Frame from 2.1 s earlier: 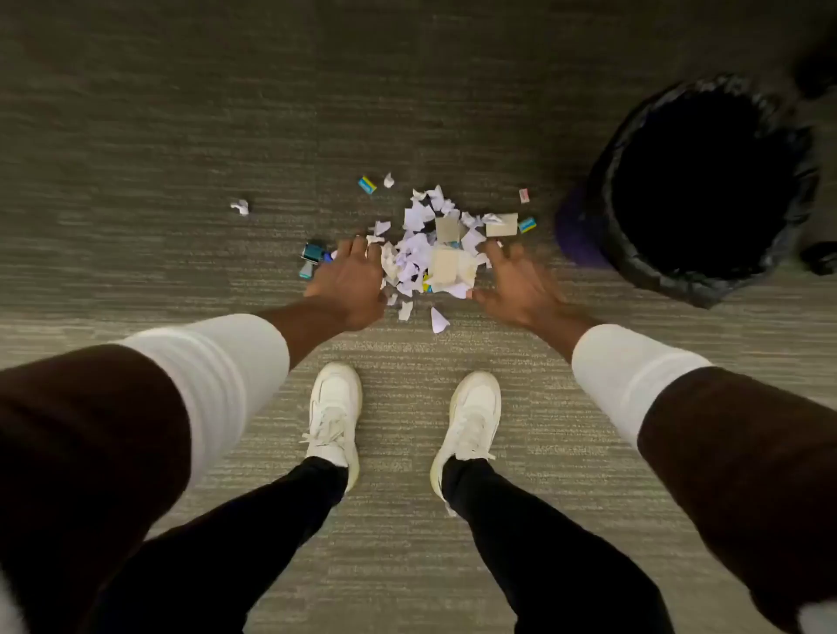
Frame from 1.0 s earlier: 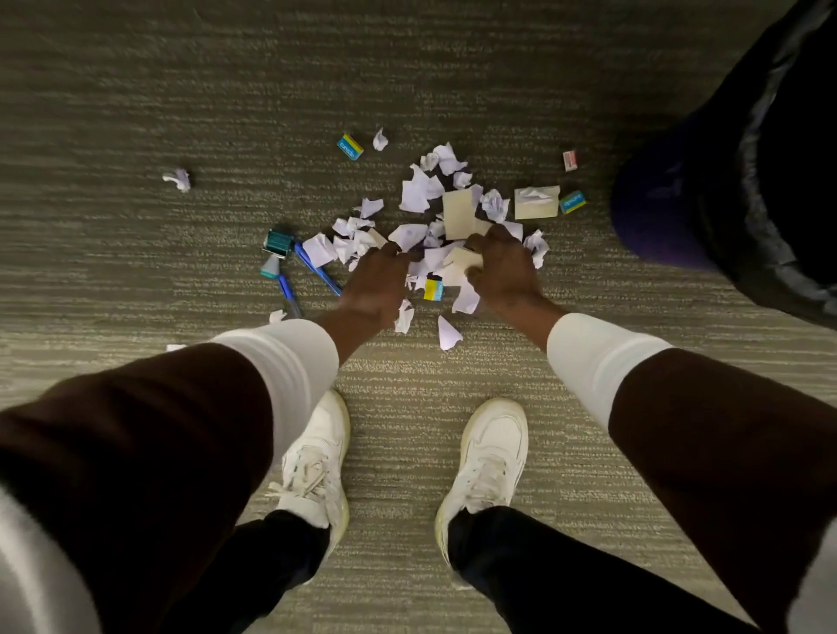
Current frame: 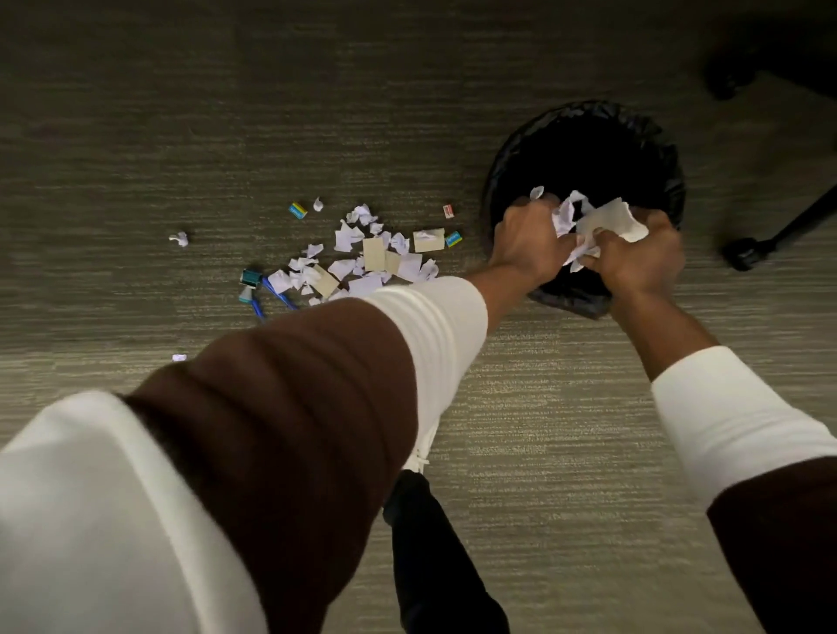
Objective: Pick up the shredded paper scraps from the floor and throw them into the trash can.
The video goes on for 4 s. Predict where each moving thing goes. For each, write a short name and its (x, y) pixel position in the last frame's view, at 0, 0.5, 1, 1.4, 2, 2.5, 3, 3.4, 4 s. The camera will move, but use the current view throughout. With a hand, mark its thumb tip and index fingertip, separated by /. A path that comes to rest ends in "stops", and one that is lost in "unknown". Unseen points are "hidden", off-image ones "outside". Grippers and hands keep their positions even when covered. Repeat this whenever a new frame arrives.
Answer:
bunch of white scraps and cardboard: (607, 226) (550, 230) (550, 230) (550, 230) (550, 230) (550, 230) (550, 230) hidden hidden
bunch of white paper scraps: (566, 213) (515, 227) (515, 227) hidden hidden hidden hidden hidden hidden
bunch of white paper scraps: hidden (360, 285) (360, 285) (360, 285) (360, 285) (342, 273) (382, 236) (529, 202) hidden
bunch of white paper scraps: hidden (404, 267) (404, 267) (404, 267) (402, 271) (400, 274) (424, 270) (565, 235) hidden
left hand: (575, 233)/(555, 215) (471, 257)/(477, 258) (333, 309)/(333, 319) (323, 300)/(304, 298) (372, 286)/(317, 258) (333, 293)/(336, 281) (386, 256)/(379, 253) (521, 229)/(514, 216) (373, 286)/(372, 291)
right hand: (595, 232)/(619, 217) (574, 250)/(581, 228) (376, 288)/(394, 261) (362, 307)/(388, 269) (391, 293)/(386, 243) (409, 281)/(402, 274) (415, 274)/(420, 264) (550, 237)/(565, 229) (480, 238)/(472, 233)

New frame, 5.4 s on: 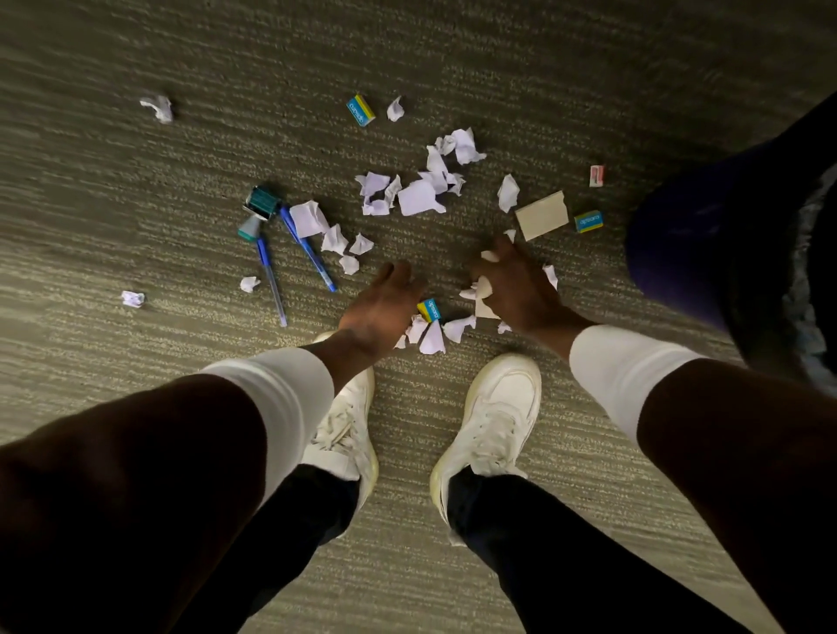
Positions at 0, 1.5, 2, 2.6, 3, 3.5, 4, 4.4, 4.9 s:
bunch of beige cardboard scraps: (485, 295) (775, 243) (775, 243) hidden hidden hidden hidden hidden hidden
bunch of crumpled white scraps: (433, 335) (433, 335) (433, 335) (453, 326) (429, 327) (451, 343) outside outside hidden
left hand: (390, 307)/(419, 284) outside (463, 345)/(413, 322) (423, 325)/(380, 308) (424, 316)/(412, 315) (457, 340)/(435, 330) outside/(797, 295) outside (509, 355)/(499, 356)
right hand: (492, 289)/(475, 269) outside (518, 354)/(542, 324) (457, 329)/(470, 302) (445, 332)/(442, 330) (477, 346)/(478, 345) outside outside (635, 322)/(642, 313)

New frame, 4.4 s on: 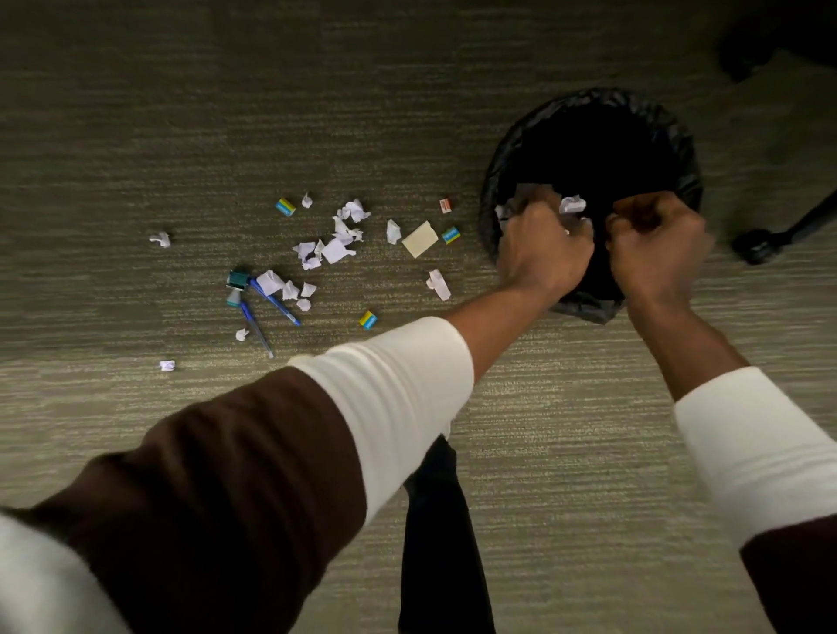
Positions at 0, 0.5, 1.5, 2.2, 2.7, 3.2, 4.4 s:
blue and yellow eraser sleeve: (368, 319) (368, 319) (368, 319) (348, 260) (347, 281) (388, 279) (516, 249)
bunch of white paper scraps: (323, 252) (323, 252) (323, 252) (343, 242) (347, 269) (387, 263) hidden
folded white paper scrap: (438, 284) (438, 284) (447, 255) (422, 212) (429, 237) (437, 271) hidden
left hand: (582, 219)/(564, 217) (389, 328)/(386, 331) (356, 295)/(352, 280) (334, 259)/(342, 244) (340, 281)/(336, 282) (386, 285)/(383, 286) (477, 266)/(489, 263)
right hand: (616, 219)/(615, 209) (430, 290)/(431, 285) (445, 260)/(445, 255) (405, 251)/(427, 221) (423, 253)/(431, 253) (435, 292)/(431, 289) (554, 241)/(540, 227)

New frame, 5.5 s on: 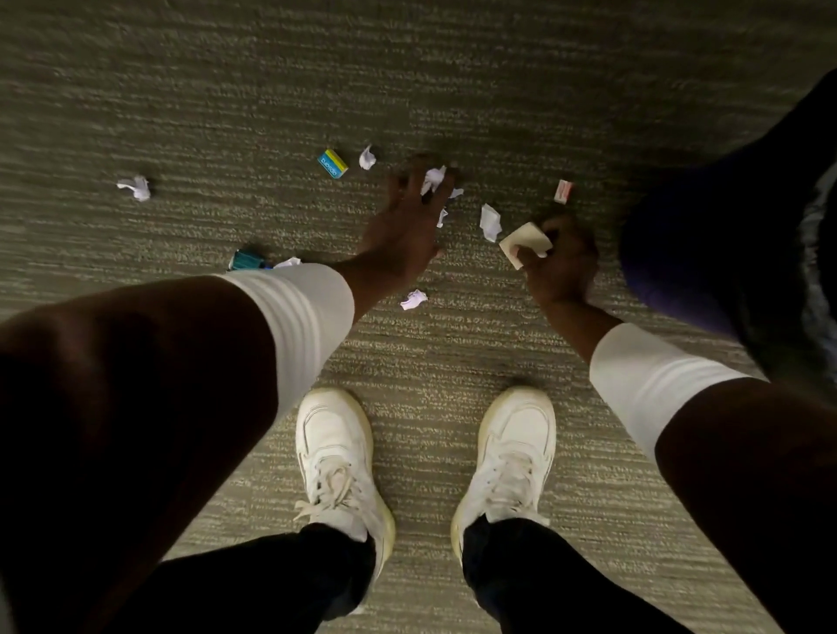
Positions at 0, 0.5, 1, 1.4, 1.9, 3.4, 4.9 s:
beige cardboard piece: (526, 243) (497, 281) (572, 315) outside hidden hidden hidden
bunch of crumpled white scraps: (435, 186) (421, 216) (528, 273) outside hidden hidden hidden
bunch of white paper scraps: (288, 263) (288, 263) (288, 263) (288, 263) (288, 263) (323, 292) outside
small crumpled white scrap: (413, 299) (413, 299) (413, 299) (413, 299) (413, 299) (404, 306) (703, 333)
oval crumpled white scrap: (489, 222) (489, 222) (489, 222) (489, 222) (489, 222) (489, 222) (696, 331)
left hand: (435, 258)/(448, 178) (408, 241)/(431, 222) (512, 284)/(534, 279) outside outside (344, 304)/(358, 282) (650, 305)/(660, 265)
right hand: (517, 254)/(538, 238) (500, 281)/(511, 278) (579, 312)/(593, 310) outside outside (408, 306)/(406, 302) (689, 340)/(692, 315)

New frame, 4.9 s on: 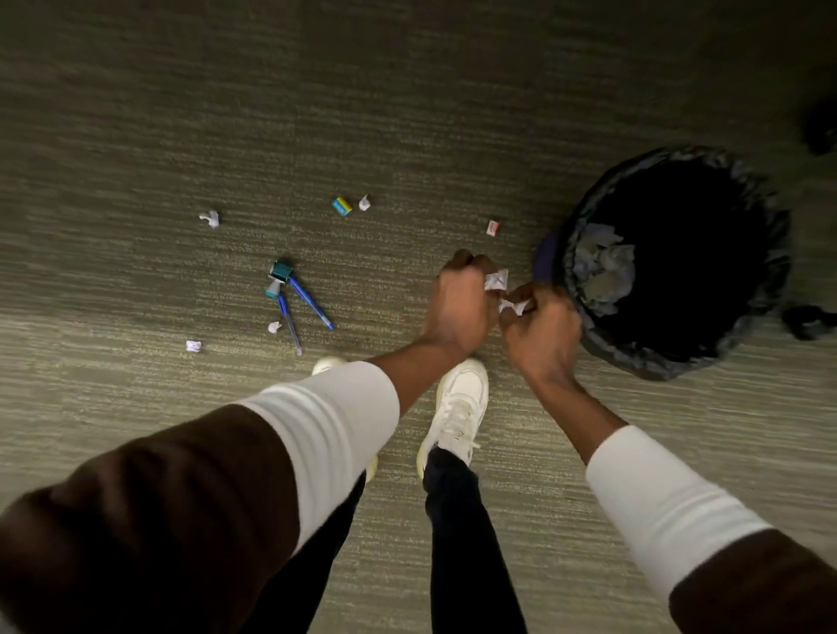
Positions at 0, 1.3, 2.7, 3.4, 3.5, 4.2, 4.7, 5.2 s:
small red and white wrapper: (492, 227) (492, 227) hidden hidden (500, 304) hidden hidden hidden
small crumpled white scrap: (364, 203) (364, 203) (373, 228) (440, 275) (466, 274) hidden hidden hidden
small crumpled white scrap: hidden (468, 293) (488, 234) (489, 307) (512, 310) hidden hidden hidden
left hand: (485, 292)/(492, 275) (420, 297)/(426, 296) (361, 229)/(371, 219) (432, 282)/(437, 270) (458, 283)/(463, 270) (623, 296)/(613, 285) (468, 315)/(470, 317) (273, 368)/(269, 374)
right hand: (511, 310)/(512, 299) (494, 314)/(484, 306) (487, 241)/(494, 228) (476, 311)/(478, 291) (499, 313)/(504, 292) (670, 316)/(674, 296) (511, 314)/(500, 308) (361, 341)/(351, 338)

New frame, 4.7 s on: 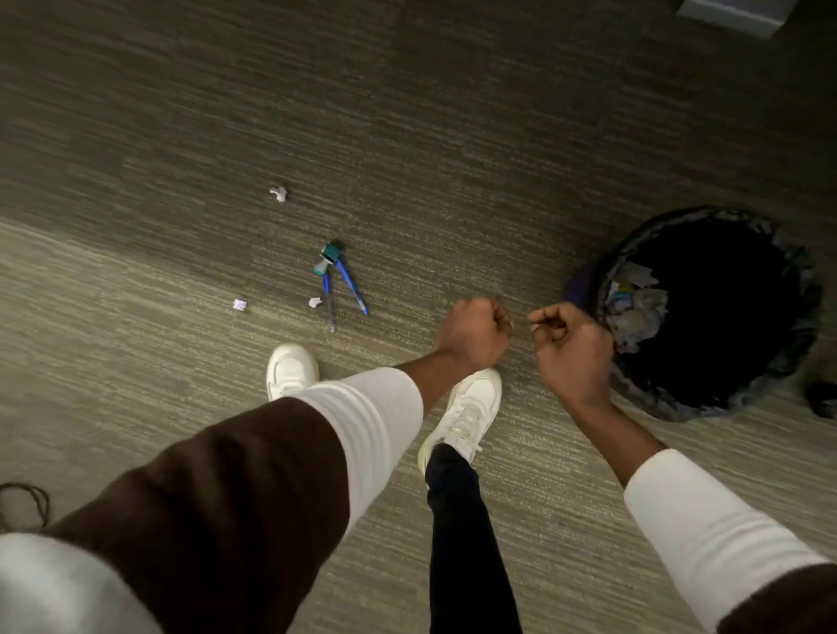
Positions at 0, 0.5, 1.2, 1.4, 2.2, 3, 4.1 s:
curved crumpled white scrap: (279, 193) (279, 193) (279, 193) (279, 193) (294, 221) (316, 278) (507, 356)
small square white scrap: (239, 305) (239, 305) hidden hidden hidden (284, 301) (445, 344)
tiny crumpled white scrap: (314, 302) (314, 302) (314, 302) (314, 302) (314, 302) (290, 302) (456, 338)
left hand: (504, 323)/(504, 325) (317, 335)/(312, 340) (219, 315)/(212, 309) (241, 310)/(218, 295) (292, 303)/(288, 280) (283, 308)/(280, 298) (455, 343)/(448, 340)
right hand: (544, 330)/(535, 322) (402, 327)/(393, 323) (271, 240)/(267, 239) (278, 226)/(278, 214) (290, 223)/(291, 213) (311, 284)/(312, 277) (498, 359)/(503, 354)

